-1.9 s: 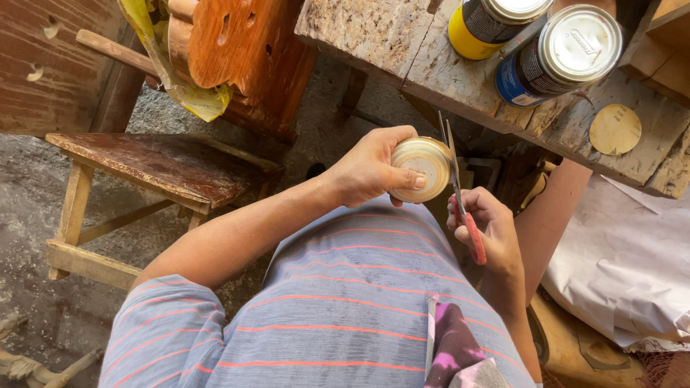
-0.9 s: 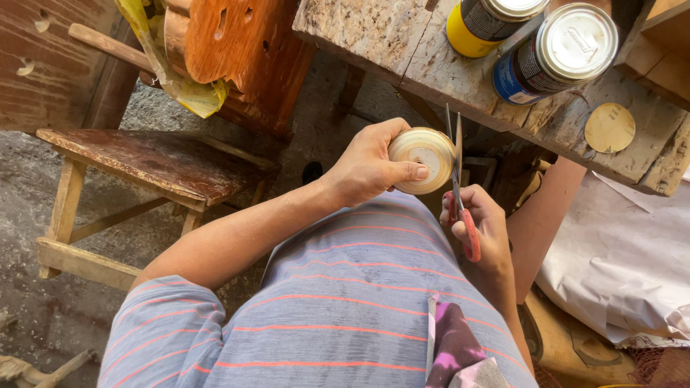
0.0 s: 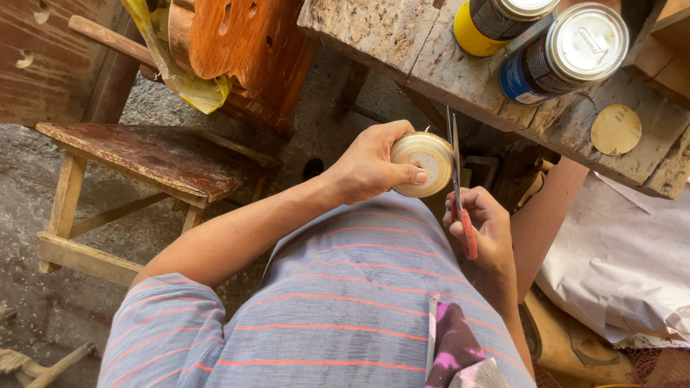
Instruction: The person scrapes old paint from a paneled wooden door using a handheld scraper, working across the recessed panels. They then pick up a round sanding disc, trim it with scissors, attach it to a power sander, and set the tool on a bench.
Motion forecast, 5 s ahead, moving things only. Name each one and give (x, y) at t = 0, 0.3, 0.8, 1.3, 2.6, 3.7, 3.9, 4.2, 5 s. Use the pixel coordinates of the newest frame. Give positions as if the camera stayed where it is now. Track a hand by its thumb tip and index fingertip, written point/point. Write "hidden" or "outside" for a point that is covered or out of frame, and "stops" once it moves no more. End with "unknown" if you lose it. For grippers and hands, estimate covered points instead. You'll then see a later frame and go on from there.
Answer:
round maroon sanding disc with cream backing pad: (422, 165) (422, 168) (422, 171) (424, 171) (392, 147) (458, 84) (442, 103) (429, 119) (426, 133)
red-handled scissors: (457, 189) (457, 190) (459, 191) (461, 192) (461, 147) (440, 30) stops
left hand: (425, 179)/(418, 158) (425, 184)/(421, 162) (422, 187)/(420, 164) (422, 188)/(423, 163) (392, 160)/(396, 125) (397, 112)/(390, 93) (426, 109)/(412, 121) (421, 102)/(415, 106) (381, 52)/(466, 70)
right hand: (450, 227)/(451, 206) (452, 225)/(454, 207) (453, 229)/(457, 208) (457, 231)/(459, 210) (455, 174)/(452, 151) (460, 84)/(459, 60) (477, 96)/(454, 86) (450, 103)/(434, 100) (434, 142)/(491, 81)

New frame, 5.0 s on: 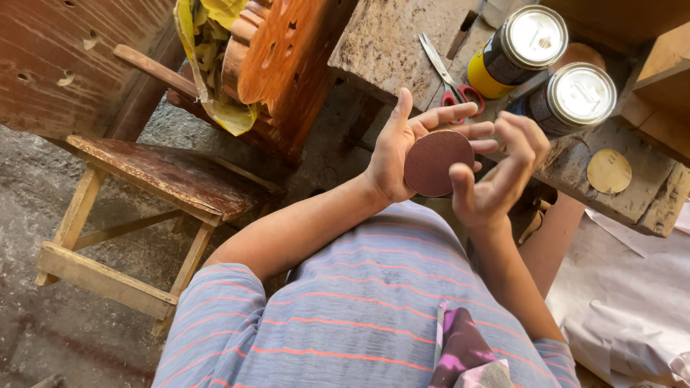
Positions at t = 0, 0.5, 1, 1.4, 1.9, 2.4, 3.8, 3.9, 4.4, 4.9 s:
round maroon sanding disc with cream backing pad: (439, 164) (429, 171) (447, 163) (437, 182) (434, 183) (439, 183) (305, 171) (308, 168) (260, 221) (188, 292)
left hand: (402, 93)/(475, 112) (411, 109)/(468, 148) (444, 158)/(443, 133) (442, 166)/(439, 155) (449, 154)/(439, 151) (456, 157)/(430, 165) (283, 195)/(275, 135) (278, 180)/(283, 141) (217, 243)/(247, 206) (142, 334)/(163, 267)
right hand: (450, 168)/(498, 121) (402, 185)/(459, 138) (452, 165)/(468, 146) (462, 161)/(451, 171) (458, 150)/(450, 160) (467, 142)/(451, 156) (317, 134)/(308, 145) (319, 122)/(309, 144) (281, 231)/(259, 203) (170, 323)/(73, 272)

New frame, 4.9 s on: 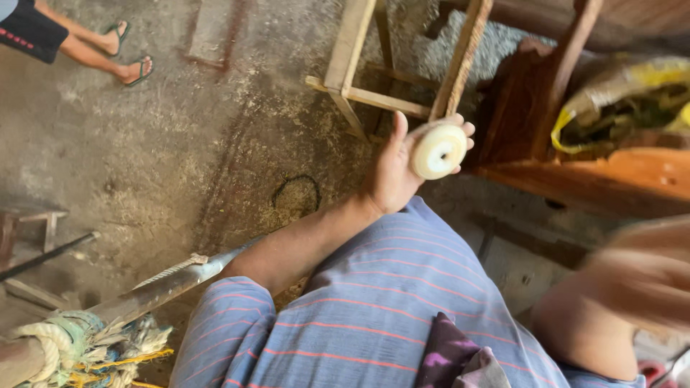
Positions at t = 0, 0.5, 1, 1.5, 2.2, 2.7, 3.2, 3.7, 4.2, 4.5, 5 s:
round maroon sanding disc with cream backing pad: (440, 151) (345, 120) (299, 70) (241, 53) (176, 57) (205, 13) outside outside outside outside outside
left hand: (399, 117)/(463, 123) (333, 89)/(350, 90) (313, 77)/(307, 71) (233, 57)/(243, 59) (170, 56)/(170, 73) (195, 11)/(207, 23) outside outside outside outside outside
right hand: (485, 175)/(558, 88) (350, 90)/(340, 84) (294, 39)/(310, 51) (258, 74)/(239, 33) (183, 36)/(190, 42) outside outside outside outside outside outside

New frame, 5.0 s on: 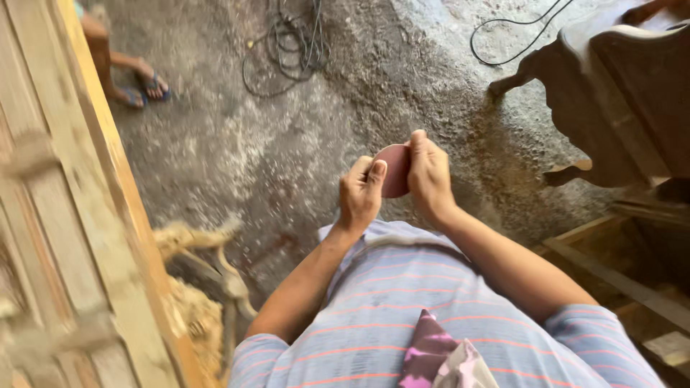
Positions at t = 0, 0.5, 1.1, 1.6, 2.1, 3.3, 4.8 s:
round maroon sanding disc with cream backing pad: (392, 170) (468, 8) outside outside outside outside outside
left hand: (381, 169)/(380, 175) outside outside outside outside outside outside
right hand: (420, 135)/(405, 160) outside outside outside outside outside outside

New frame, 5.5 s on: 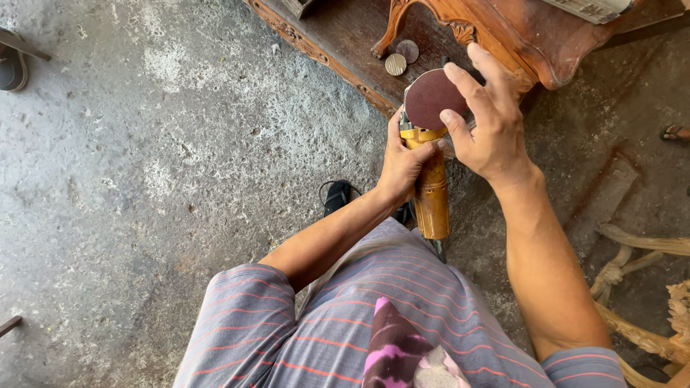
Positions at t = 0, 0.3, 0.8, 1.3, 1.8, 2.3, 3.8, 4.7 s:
round maroon sanding disc with cream backing pad: (434, 99) (440, 95) (434, 100) (440, 94) (442, 94) (338, 81) hidden hidden
yellow angle grinder (power sander): (427, 167) (429, 168) (427, 169) (432, 171) (434, 171) (431, 164) (225, 109) (265, 92)
left hand: (438, 144)/(412, 103) (438, 146)/(416, 106) (438, 146)/(413, 106) (442, 146)/(420, 109) (444, 145)/(420, 109) (441, 140)/(417, 102) (220, 90)/(208, 88) (263, 76)/(255, 71)
right hand: (449, 114)/(457, 74) (447, 94)/(459, 64) (465, 93)/(478, 97) (453, 87)/(464, 89) (460, 96)/(483, 65) (445, 114)/(463, 88) (289, 134)/(293, 125) (318, 62)/(326, 48)

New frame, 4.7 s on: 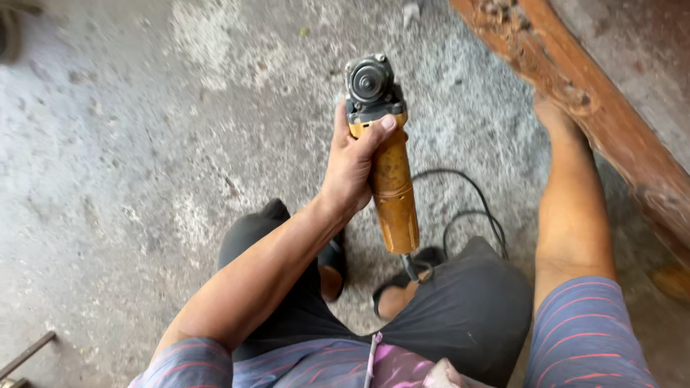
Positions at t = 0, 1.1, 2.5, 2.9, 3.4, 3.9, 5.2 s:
round maroon sanding disc with cream backing pad: hidden (546, 110) (540, 122) (534, 133) stops
yellow angle grinder (power sander): (386, 157) (477, 180) (475, 200) (476, 200) (468, 210) (469, 204) (471, 191)
left hand: (390, 122)/(369, 94) (511, 147)/(489, 95) (519, 172)/(501, 117) (520, 172)/(500, 114) (512, 179)/(503, 125) (515, 176)/(500, 120) (518, 171)/(488, 103)
right hand: (519, 63)/(554, 25) (551, 95)/(582, 74) (553, 104)/(586, 114) (569, 130)/(617, 93) (537, 117)/(581, 111) (536, 127)/(613, 99) (598, 125)/(640, 112)

